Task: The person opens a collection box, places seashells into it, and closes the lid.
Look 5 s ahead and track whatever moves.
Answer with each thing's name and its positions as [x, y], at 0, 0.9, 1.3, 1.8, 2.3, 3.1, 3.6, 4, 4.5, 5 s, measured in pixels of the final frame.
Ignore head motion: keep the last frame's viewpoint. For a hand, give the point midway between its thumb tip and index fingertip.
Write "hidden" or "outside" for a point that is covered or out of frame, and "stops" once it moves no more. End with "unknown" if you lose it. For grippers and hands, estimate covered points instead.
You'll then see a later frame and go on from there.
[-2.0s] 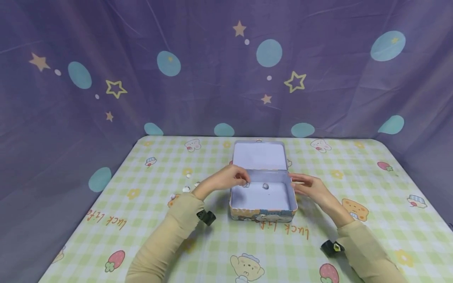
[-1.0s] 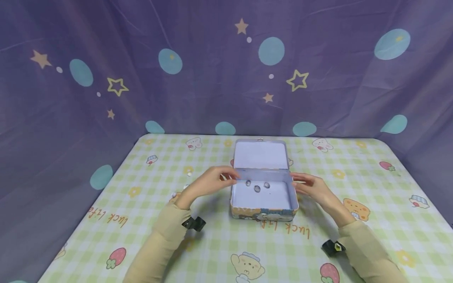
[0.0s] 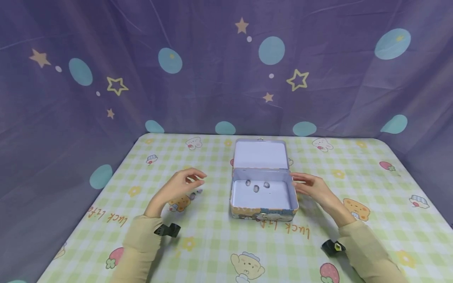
small white and purple seashell: hidden [176, 194] [176, 194] [176, 194] [175, 194] [175, 195] [176, 195] [184, 190] [196, 182] [208, 176]
left hand: [200, 179] [179, 187] [174, 190] [172, 193] [171, 194] [171, 196] [172, 193] [179, 186] [192, 179] [205, 174]

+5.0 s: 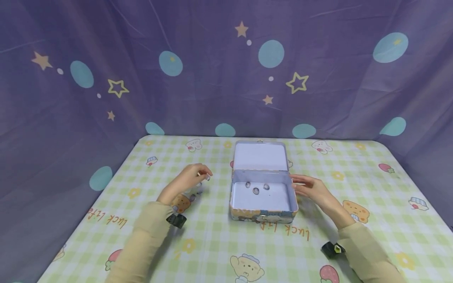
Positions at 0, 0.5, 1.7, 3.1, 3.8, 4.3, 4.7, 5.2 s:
small white and purple seashell: [208, 178] [221, 176] [242, 181] [244, 189] stops
left hand: [205, 175] [217, 174] [238, 179] [220, 174] [199, 168] [191, 169] [188, 170] [187, 173]

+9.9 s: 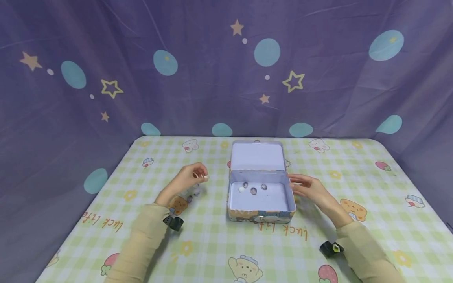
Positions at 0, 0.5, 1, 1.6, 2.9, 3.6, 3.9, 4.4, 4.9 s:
tiny white seashell: [206, 177] [220, 180] [231, 183] [237, 185] [239, 191] stops
left hand: [203, 177] [216, 180] [226, 183] [233, 184] [204, 180] [188, 181] [184, 183] [180, 187] [180, 189]

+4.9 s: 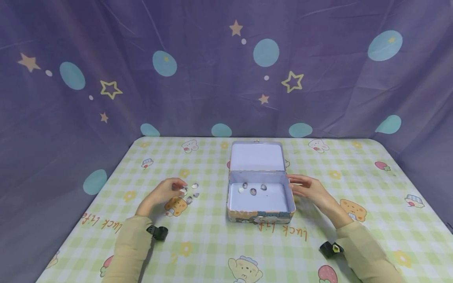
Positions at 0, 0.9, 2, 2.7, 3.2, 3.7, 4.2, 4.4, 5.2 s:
large round white seashell: [183, 191] [182, 192] [189, 187] [203, 181] [213, 178] [225, 177] [236, 179] [240, 182] [244, 188]
left hand: [180, 190] [181, 193] [185, 187] [199, 181] [211, 178] [222, 178] [233, 181] [236, 182] [241, 187]

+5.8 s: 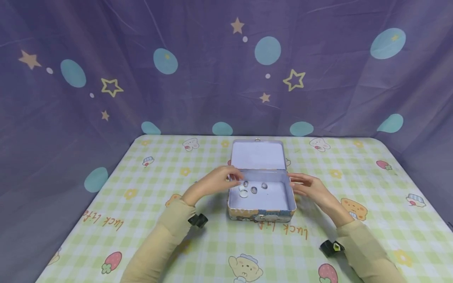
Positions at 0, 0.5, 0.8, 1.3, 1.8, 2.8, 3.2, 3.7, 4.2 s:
left hand: [237, 181] [218, 178] [211, 177] [201, 176] [194, 177] [193, 182] [193, 184] [193, 184] [201, 179]

